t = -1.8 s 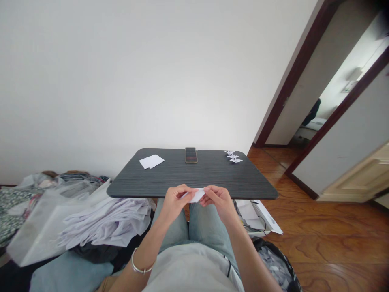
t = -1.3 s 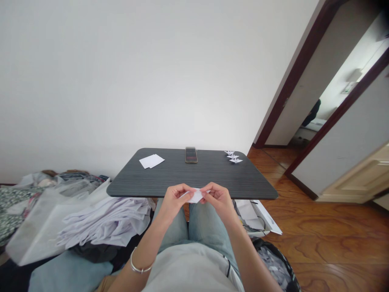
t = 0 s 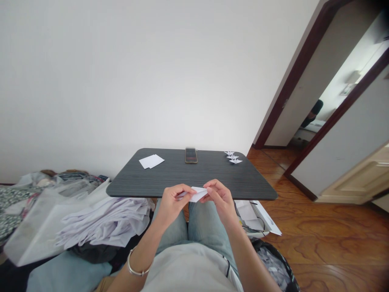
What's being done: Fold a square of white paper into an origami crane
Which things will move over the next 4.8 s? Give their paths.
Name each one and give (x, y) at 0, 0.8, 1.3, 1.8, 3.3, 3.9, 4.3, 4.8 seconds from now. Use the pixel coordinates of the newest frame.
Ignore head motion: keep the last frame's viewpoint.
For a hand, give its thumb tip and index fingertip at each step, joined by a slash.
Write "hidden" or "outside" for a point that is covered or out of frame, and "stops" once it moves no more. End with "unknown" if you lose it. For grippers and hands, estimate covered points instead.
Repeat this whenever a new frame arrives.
right hand: (207, 188)/(204, 189) (205, 189)/(203, 199) (204, 189)/(200, 198) (209, 186)/(200, 197) (205, 194)/(205, 199) stops

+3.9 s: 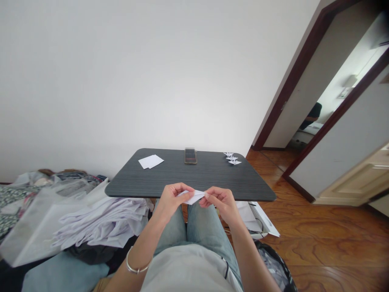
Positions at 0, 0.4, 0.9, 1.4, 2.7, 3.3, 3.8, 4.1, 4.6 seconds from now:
right hand: (204, 194)/(202, 200) (204, 194)/(202, 199) (204, 194)/(202, 200) (203, 191)/(202, 198) (197, 193)/(198, 198) (197, 193)/(198, 198) (199, 189)/(200, 195) (198, 191)/(199, 196) (197, 191)/(198, 197)

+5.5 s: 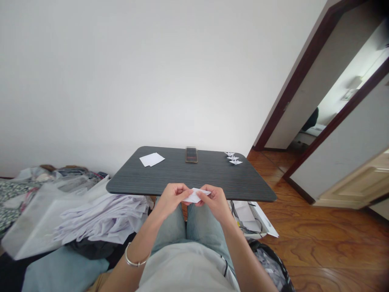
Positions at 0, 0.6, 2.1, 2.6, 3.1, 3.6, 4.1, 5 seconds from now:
folded white origami paper: (195, 195) (194, 194) (194, 194) (193, 195) (192, 196) (192, 197) (194, 194) (193, 188)
left hand: (195, 191)/(192, 197) (194, 190)/(191, 196) (192, 192)/(198, 191) (195, 194)/(193, 198) (194, 194)/(191, 198) (195, 195)/(193, 200) (191, 192)/(190, 197) (196, 189)/(192, 193)
right hand: (196, 192)/(197, 197) (202, 187)/(202, 195) (204, 187)/(203, 193) (195, 194)/(196, 197) (200, 192)/(201, 198) (196, 194)/(197, 199) (202, 188)/(202, 193) (200, 188)/(200, 192)

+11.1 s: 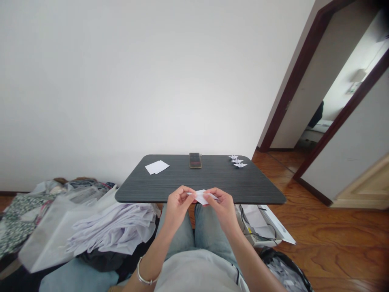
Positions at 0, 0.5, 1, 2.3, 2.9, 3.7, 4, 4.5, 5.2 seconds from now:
left hand: (197, 194)/(196, 195) (193, 192)/(194, 196) (193, 195)/(196, 196) (190, 191)/(196, 197) (195, 196)/(194, 196) (192, 194)/(195, 195) stops

